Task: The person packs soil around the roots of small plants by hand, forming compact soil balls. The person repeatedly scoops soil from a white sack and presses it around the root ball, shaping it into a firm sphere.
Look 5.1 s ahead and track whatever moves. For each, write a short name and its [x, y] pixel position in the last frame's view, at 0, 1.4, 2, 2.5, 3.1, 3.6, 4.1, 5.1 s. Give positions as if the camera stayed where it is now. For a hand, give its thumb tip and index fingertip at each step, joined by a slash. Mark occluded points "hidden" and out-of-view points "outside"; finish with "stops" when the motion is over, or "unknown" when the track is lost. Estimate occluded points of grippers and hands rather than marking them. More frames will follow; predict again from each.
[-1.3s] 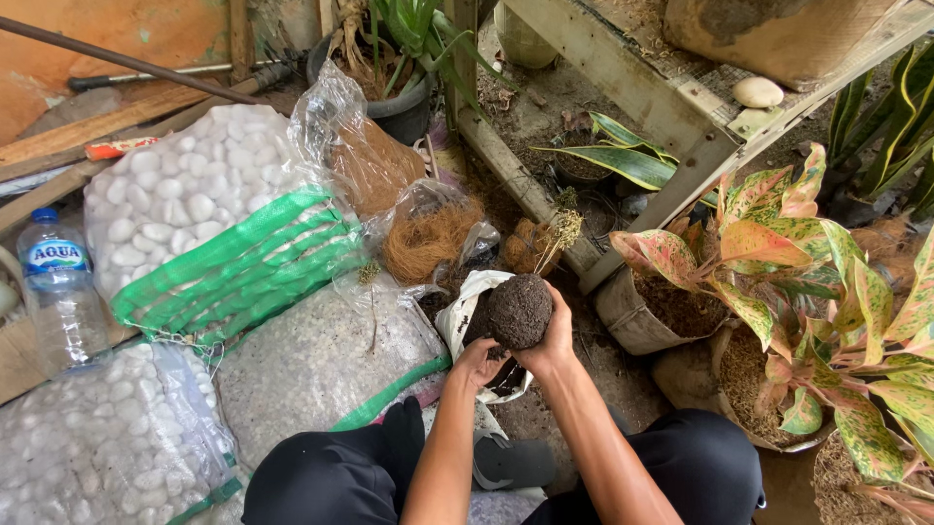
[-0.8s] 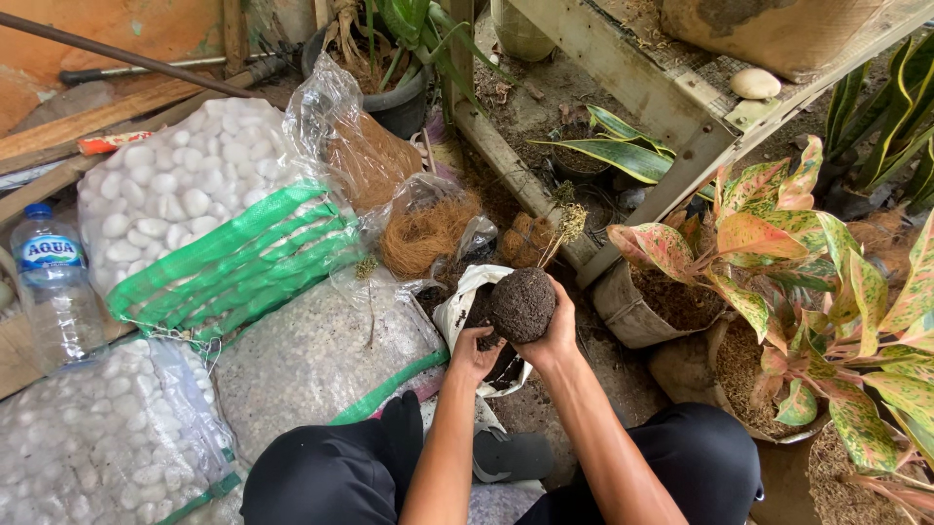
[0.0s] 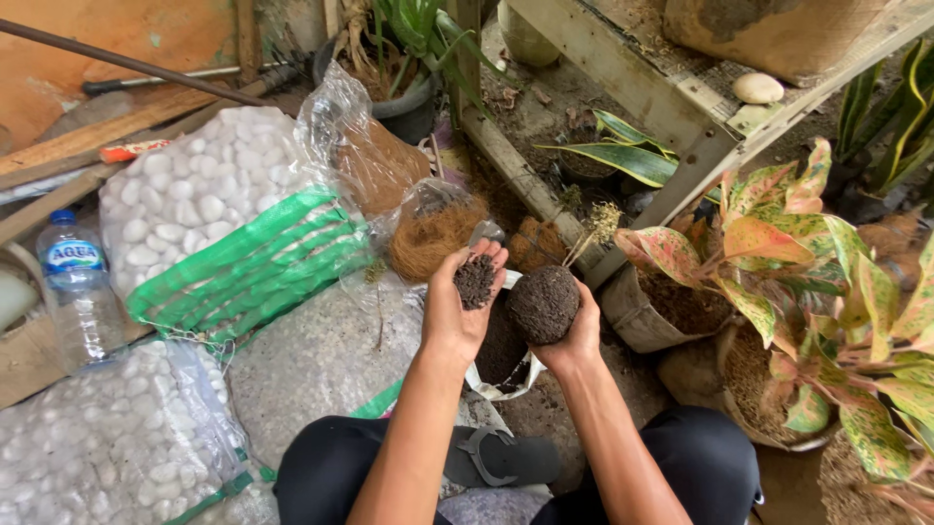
left hand: [461, 253]/[484, 245] [542, 273]/[534, 260] [522, 254]/[511, 228] [594, 286]/[563, 240] [585, 291]/[558, 256] [587, 280]/[564, 276] [614, 304]/[597, 232] [576, 306]/[583, 274]
right hand: [572, 276]/[546, 270] [549, 284]/[521, 278] [548, 278]/[520, 276] [570, 274]/[544, 265] [579, 287]/[543, 273] [588, 285]/[552, 270] [566, 267]/[570, 246] [578, 268]/[548, 248]

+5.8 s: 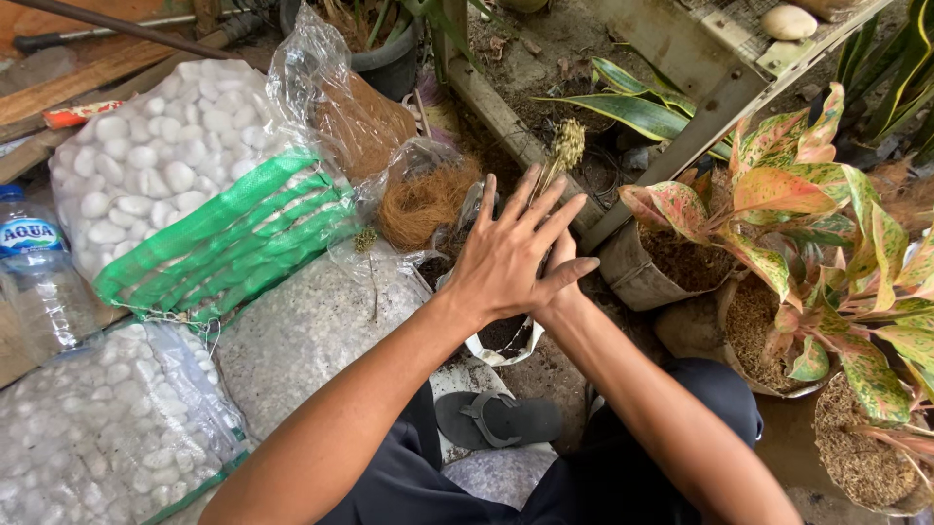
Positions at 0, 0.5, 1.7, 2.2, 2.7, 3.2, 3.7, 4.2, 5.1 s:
soil ball with small dried plant: [531, 265] [534, 266] [552, 259] [549, 259] [551, 260] [556, 248] [549, 261] stops
left hand: [589, 270]/[577, 194] [592, 280]/[568, 214] [597, 266]/[598, 202] [566, 232]/[560, 173] [607, 252]/[583, 171] [604, 243]/[581, 163] [599, 248]/[586, 187] [622, 274]/[596, 207] [609, 243]/[586, 198]
right hand: [514, 234]/[557, 200] [568, 222]/[549, 200] [596, 215]/[560, 208] [575, 220]/[537, 222] [580, 223]/[548, 218] [584, 217]/[542, 222] [579, 219]/[547, 212] [569, 226]/[560, 206] [587, 234]/[549, 232]

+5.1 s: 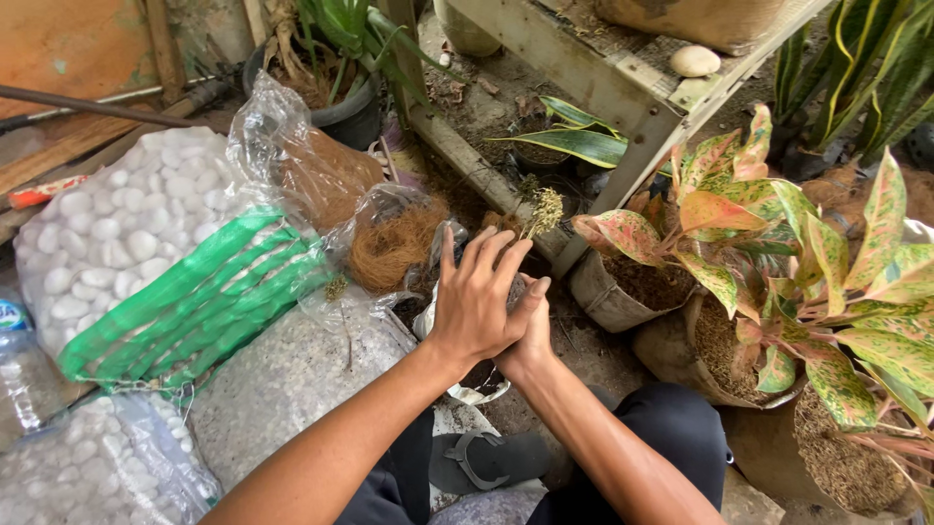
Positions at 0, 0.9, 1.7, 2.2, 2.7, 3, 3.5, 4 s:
left hand: [541, 285]/[522, 241] [544, 291]/[524, 236] [536, 289]/[535, 275] [532, 300]/[526, 262] [513, 299]/[508, 251] [491, 286]/[499, 253] [474, 266]/[492, 251] [473, 266]/[490, 262]
right hand: [535, 271]/[502, 270] [532, 268]/[501, 266] [536, 265]/[508, 269] [534, 266]/[499, 263] [540, 257]/[508, 255] [540, 254]/[511, 254] stops

